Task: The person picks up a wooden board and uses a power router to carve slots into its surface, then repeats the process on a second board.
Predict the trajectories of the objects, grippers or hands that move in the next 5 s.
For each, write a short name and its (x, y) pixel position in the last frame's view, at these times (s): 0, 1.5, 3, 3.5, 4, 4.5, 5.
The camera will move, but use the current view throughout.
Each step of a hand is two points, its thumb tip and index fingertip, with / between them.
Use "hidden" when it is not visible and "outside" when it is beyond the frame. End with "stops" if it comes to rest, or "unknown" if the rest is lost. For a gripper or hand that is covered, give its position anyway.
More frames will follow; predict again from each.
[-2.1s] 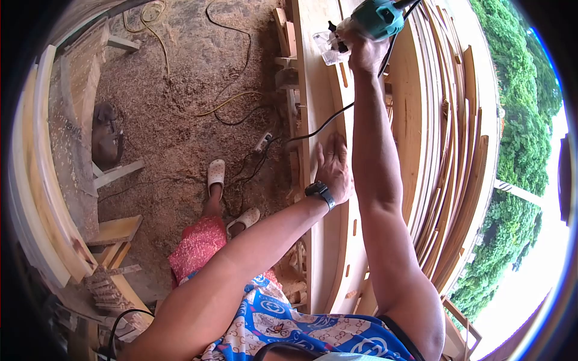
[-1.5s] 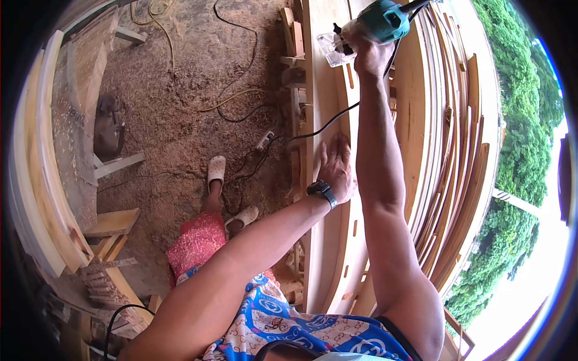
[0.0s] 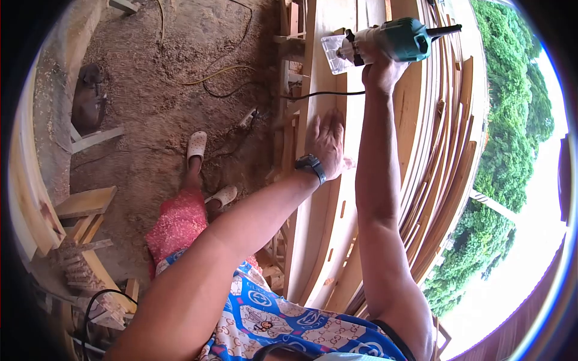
teal power router: (384, 42) (385, 80) hidden hidden hidden (339, 271) (325, 292)
curved slotted wooden board: (350, 158) (353, 161) hidden hidden hidden (311, 131) (297, 118)
right hand: (364, 44)/(383, 28) (369, 77)/(379, 70) unknown

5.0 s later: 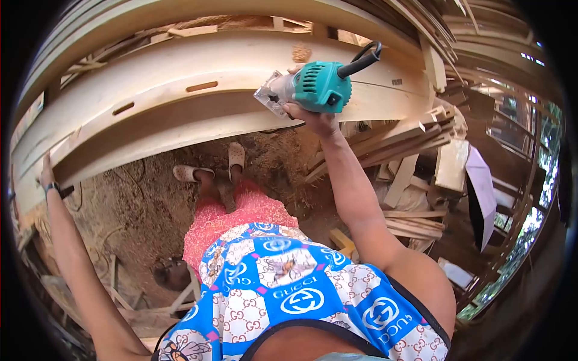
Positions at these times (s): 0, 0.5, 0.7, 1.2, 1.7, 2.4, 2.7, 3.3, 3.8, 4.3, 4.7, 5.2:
teal power router: (310, 88) (372, 102) (383, 107) (406, 136) (416, 150) (410, 108) (404, 103) (400, 98) (398, 88) (394, 75) (393, 71) (397, 87)
curved slotted wooden board: (135, 104) (128, 107) (126, 106) (140, 99) (185, 85) (195, 85) (189, 84) (179, 84) stops
left hand: (48, 149)/(46, 163) (49, 148)/(43, 168) (49, 147)/(45, 167) (63, 127)/(39, 145) (283, 81)/(275, 69) (307, 93)/(306, 80) stops
right hand: (284, 108)/(298, 70) (348, 106)/(365, 88) (364, 107)/(382, 93) (392, 127)/(406, 125) (405, 142)/(418, 139) (394, 103)/(408, 98) (387, 100)/(399, 94) (384, 96)/(398, 86) (382, 88)/(392, 79) (378, 77)/(389, 66) (377, 74)/(388, 63) (381, 90)/(392, 80)

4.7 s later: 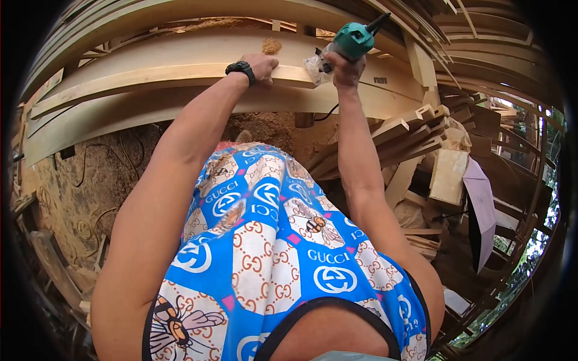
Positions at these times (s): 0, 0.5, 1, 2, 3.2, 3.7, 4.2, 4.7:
teal power router: (344, 47) (346, 60) (381, 109) (393, 157) (382, 164) (350, 119) (335, 112) (332, 108)
curved slotted wooden board: (169, 76) (170, 74) (156, 76) (96, 62) (152, 84) (167, 85) stops
left hand: (269, 79)/(269, 67) (269, 79)/(269, 66) (260, 87)/(252, 70) unknown
right hand: (326, 50)/(339, 40) (328, 63)/(342, 53) (365, 106)/(374, 93) (385, 148)/(398, 137) (370, 158)/(393, 153) (334, 113)/(352, 110) (317, 107)/(333, 102) (313, 104)/(331, 97)

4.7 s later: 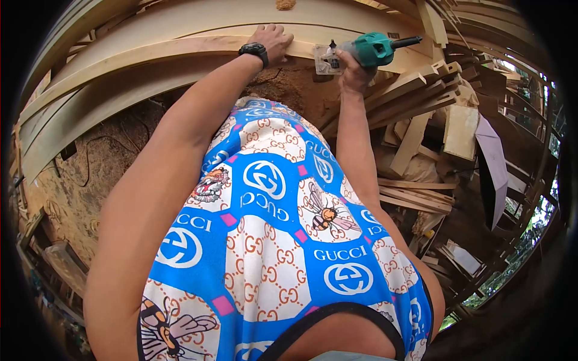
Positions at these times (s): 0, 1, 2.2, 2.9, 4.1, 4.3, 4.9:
teal power router: (360, 52) (359, 43) (362, 36) (365, 52) (406, 112) (411, 111) (407, 104)
curved slotted wooden board: (164, 51) (161, 51) (161, 52) (164, 49) (182, 32) (184, 31) (189, 26)
left hand: (287, 56)/(287, 37) (290, 59)/(288, 37) (292, 57)/(291, 37) (290, 57)/(292, 37) (193, 32)/(184, 18) (204, 21)/(183, 23) (215, 11)/(194, 22)
right hand: (339, 49)/(358, 42) (338, 37)/(357, 33) (340, 33)/(357, 24) (341, 45)/(360, 41) (396, 103)/(408, 95) (399, 101)/(412, 94) (395, 97)/(408, 88)

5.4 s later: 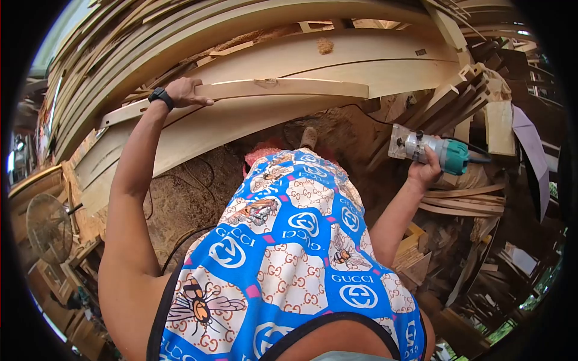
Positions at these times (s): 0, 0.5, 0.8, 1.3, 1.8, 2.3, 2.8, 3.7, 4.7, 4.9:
teal power router: (433, 151) (427, 201) (409, 205) (389, 244) (350, 286) (368, 284) (374, 284) (389, 280) (405, 258) (413, 249)
curved slotted wooden board: (221, 90) (258, 111) (332, 84) (445, 105) (498, 181) (495, 194) (468, 173) hidden hidden hidden
curved slotted wooden board: hidden hidden hidden hidden hidden hidden hidden (380, 85) (374, 108) (342, 107)
left hand: (210, 101)/(198, 91) (232, 113)/(210, 108) (282, 94)/(267, 91) (433, 124)/(433, 101) (474, 185)/(478, 166) (483, 201)/(486, 190) (465, 184)/(464, 169) (393, 160)/(392, 151) (361, 61)/(343, 52) (344, 89)/(330, 86)
right hand: (428, 147)/(438, 135) (427, 196)/(436, 192) (409, 202)/(419, 199) (389, 238)/(396, 241) (357, 280)/(358, 284) (373, 281)/(371, 282) (378, 281)/(374, 283) (394, 278)/(393, 277) (406, 259)/(411, 254) (415, 250)/(420, 245)

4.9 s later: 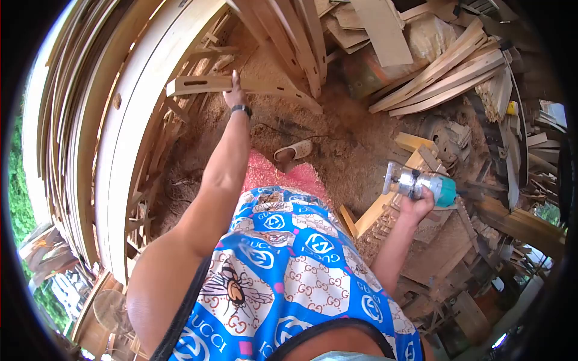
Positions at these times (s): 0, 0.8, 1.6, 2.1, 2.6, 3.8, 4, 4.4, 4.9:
teal power router: (423, 186) (407, 127) (288, 38) (206, 20) (205, 24) (220, 2) outside outside outside
curved slotted wooden board: (246, 86) (125, 181) (131, 164) (125, 184) (128, 184) (130, 166) stops
left hand: (235, 68)/(227, 74) (90, 195)/(103, 184) (113, 197)/(125, 194) (120, 178)/(119, 184) (119, 178)/(122, 180) (120, 161)/(121, 165) (119, 162)/(121, 165) stops
right hand: (424, 187)/(430, 175) (406, 128)/(412, 101) (270, 46)/(273, 9) (193, 37)/(199, 8) (193, 45)/(193, 17) (205, 16)/outside (203, 14)/outside (197, 12)/outside (192, 13)/outside

